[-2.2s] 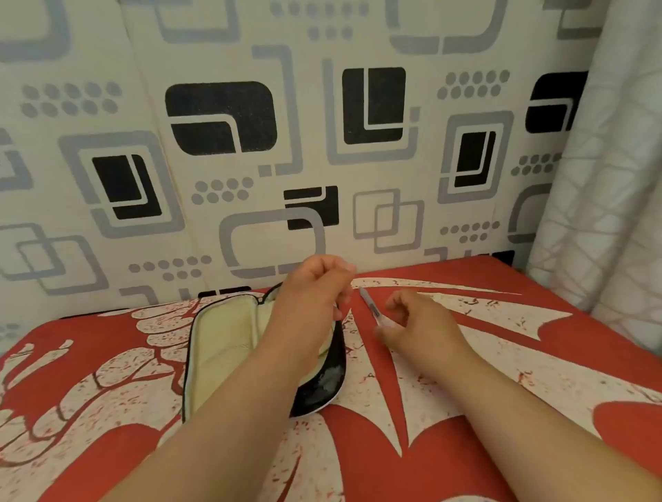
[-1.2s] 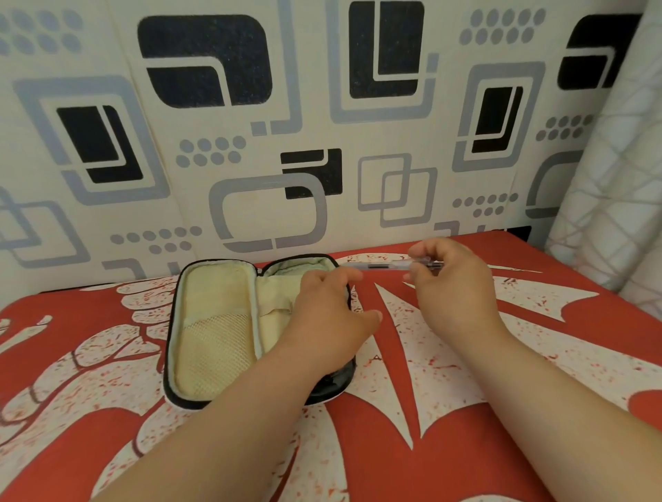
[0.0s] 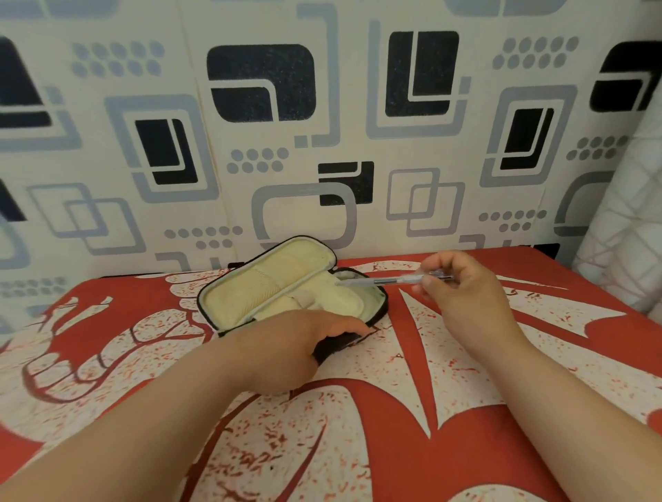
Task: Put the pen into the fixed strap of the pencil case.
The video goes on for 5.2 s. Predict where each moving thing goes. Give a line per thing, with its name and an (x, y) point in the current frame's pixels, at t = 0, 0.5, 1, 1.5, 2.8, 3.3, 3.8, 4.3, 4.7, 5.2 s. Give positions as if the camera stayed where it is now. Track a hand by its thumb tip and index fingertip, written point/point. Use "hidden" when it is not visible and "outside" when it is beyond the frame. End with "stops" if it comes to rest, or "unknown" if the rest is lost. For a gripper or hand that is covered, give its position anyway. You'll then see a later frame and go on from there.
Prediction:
black Avengers pencil case: (295, 298) (295, 306) (286, 310) (298, 305) stops
clear pen with grey grip: (398, 279) (378, 299) (364, 303) (366, 310) (365, 309) (363, 310) (361, 312) (365, 311) (360, 312) (353, 313)
left hand: (315, 350)/(383, 325) (273, 347)/(329, 350) (280, 355)/(317, 363) (299, 324)/(308, 309) (298, 327)/(302, 316) (298, 327)/(302, 318) (306, 335)/(306, 324) (297, 323)/(300, 324) (297, 321)/(300, 314) (303, 325)/(306, 319)
right hand: (423, 273)/(417, 265) (406, 287)/(399, 279) (391, 291)/(383, 285) (396, 294)/(390, 291) (390, 290)/(384, 290) (387, 293)/(381, 292) (390, 295)/(384, 294) (393, 292)/(387, 290) (386, 294)/(381, 295) (378, 303)/(372, 304)

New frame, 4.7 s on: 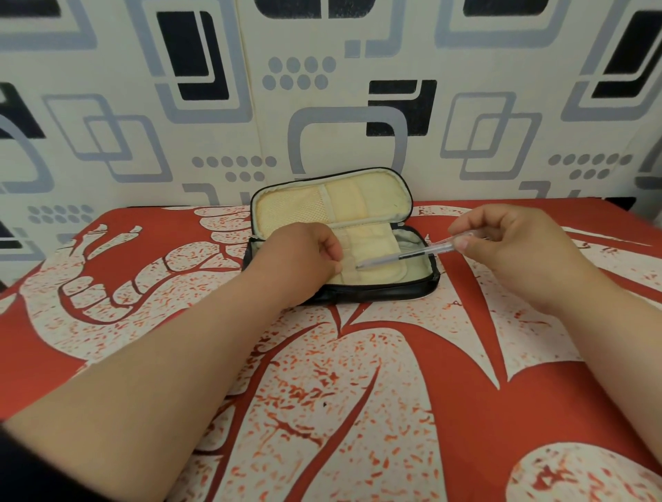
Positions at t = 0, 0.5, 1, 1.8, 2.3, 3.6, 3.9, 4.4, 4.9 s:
clear pen with grey grip: (416, 253) (407, 253) (397, 254) (384, 249) (385, 257) (403, 247) (391, 251) (381, 249) (378, 255)
left hand: (341, 260)/(344, 253) (349, 264)/(353, 258) (354, 264)/(356, 250) (343, 262)/(346, 250) (345, 264)/(347, 256) (346, 267)/(346, 234) (345, 266)/(346, 234) (349, 267)/(351, 228) (347, 264)/(350, 237)
right hand: (447, 235)/(445, 234) (437, 245)/(433, 243) (431, 244)/(417, 240) (414, 233)/(401, 235) (409, 252)/(395, 251) (426, 237)/(416, 237) (416, 243)/(403, 238) (418, 235)/(395, 233) (400, 252)/(391, 249)

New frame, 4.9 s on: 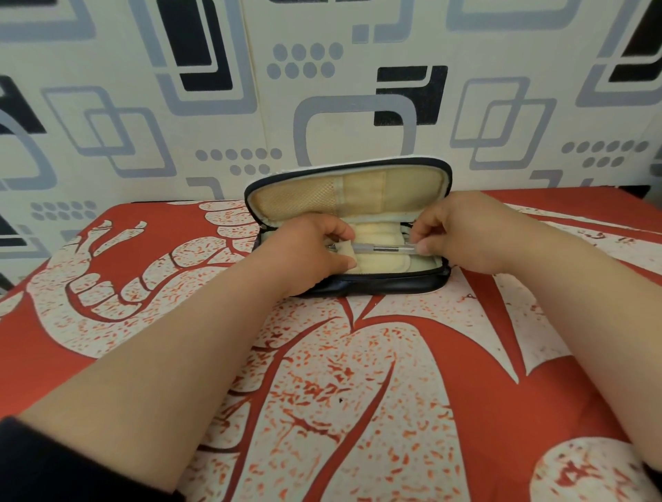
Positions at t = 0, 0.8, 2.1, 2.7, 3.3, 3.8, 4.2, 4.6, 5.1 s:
black Avengers pencil case: (352, 230) (350, 227) (372, 249) (367, 238) stops
clear pen with grey grip: (389, 248) (371, 238) (393, 276) (384, 267) (377, 268) stops
left hand: (357, 258)/(359, 230) (356, 257)/(360, 227) (378, 282)/(385, 238) (376, 274)/(382, 253) (377, 276)/(383, 253) (374, 276)/(370, 257) (379, 275)/(373, 258) (381, 273)/(377, 259) (382, 271)/(379, 267)
right hand: (412, 245)/(402, 242) (402, 229)/(391, 226) (412, 275)/(406, 277) (404, 266)/(392, 262) (385, 268)/(381, 267) (388, 265)/(374, 261) (372, 265)/(366, 261) (384, 269)/(372, 259) (373, 271)/(370, 267)

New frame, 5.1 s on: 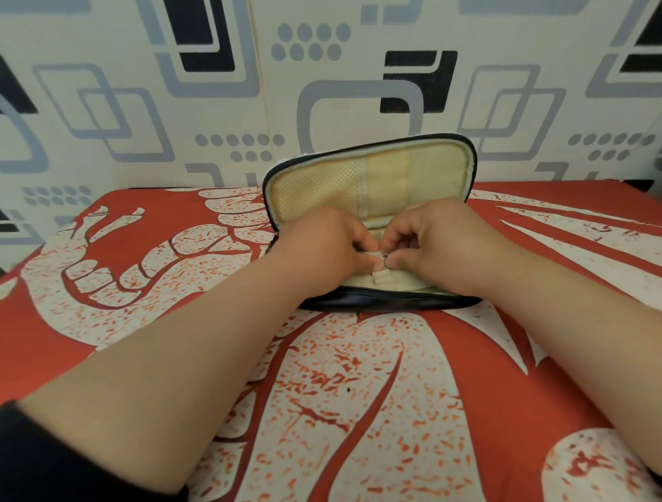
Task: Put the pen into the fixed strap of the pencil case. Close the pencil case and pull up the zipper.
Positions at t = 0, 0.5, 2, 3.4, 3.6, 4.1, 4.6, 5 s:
black Avengers pencil case: (374, 226) (378, 231) (351, 181) (388, 186) (357, 157) (291, 145) (291, 143) (282, 149)
clear pen with grey grip: (383, 256) (391, 256) (354, 219) hidden hidden hidden hidden hidden
left hand: (388, 261)/(385, 257) (364, 246)/(377, 226) (271, 140)/(279, 119) (372, 203)/(387, 201) (351, 178)/(370, 172) (323, 164)/(317, 150) (338, 164)/(318, 149) (327, 174)/(307, 158)
right hand: (379, 261)/(376, 256) (407, 259)/(394, 237) (433, 197)/(443, 193) (421, 185)/(390, 180) (441, 166)/(416, 169) (346, 239)/(355, 233) (354, 222)/(366, 239) (364, 218)/(369, 229)

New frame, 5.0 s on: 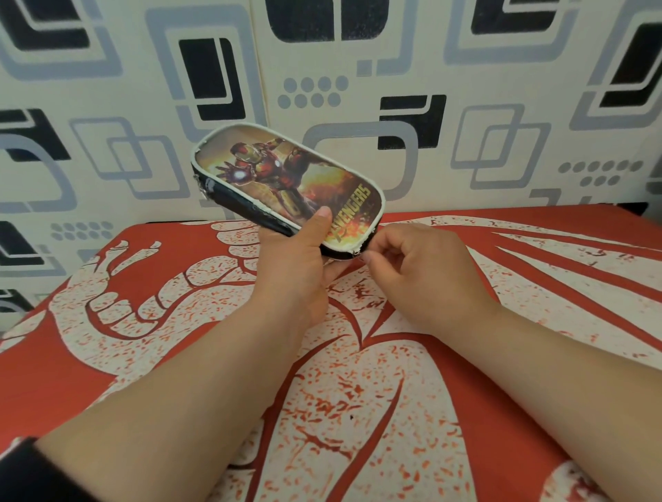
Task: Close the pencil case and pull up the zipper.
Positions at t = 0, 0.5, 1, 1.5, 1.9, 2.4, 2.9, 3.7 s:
black Avengers pencil case: (288, 189) (281, 189) (284, 192) (297, 190) (302, 192) (305, 192) (316, 209) (326, 207)
left hand: (329, 210)/(311, 195) (326, 210)/(308, 197) (331, 214)/(310, 201) (340, 217)/(321, 208) (344, 220)/(325, 205) (344, 222)/(328, 208) (363, 219)/(337, 202) (366, 246)/(361, 226)
right hand: (363, 250)/(369, 260) (372, 240)/(381, 253) (395, 225)/(404, 243) (411, 218)/(417, 235) (417, 211)/(423, 229) (421, 208)/(427, 225) (402, 229)/(414, 236) (420, 220)/(426, 229)

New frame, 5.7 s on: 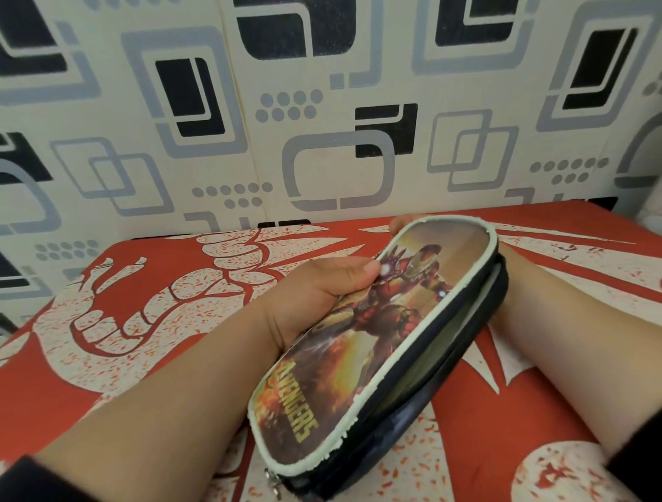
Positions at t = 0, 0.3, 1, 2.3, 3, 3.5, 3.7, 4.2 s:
black Avengers pencil case: (381, 347) (355, 332) (328, 303) (333, 292) (327, 286) (316, 250) (300, 246) (298, 248)
left hand: (383, 273)/(405, 282) (363, 268)/(387, 244) (324, 244)/(335, 227) (312, 240)/(314, 225) (304, 237)/(303, 223) (298, 236)/(302, 227) (281, 234)/(287, 227) (274, 234)/(266, 224)

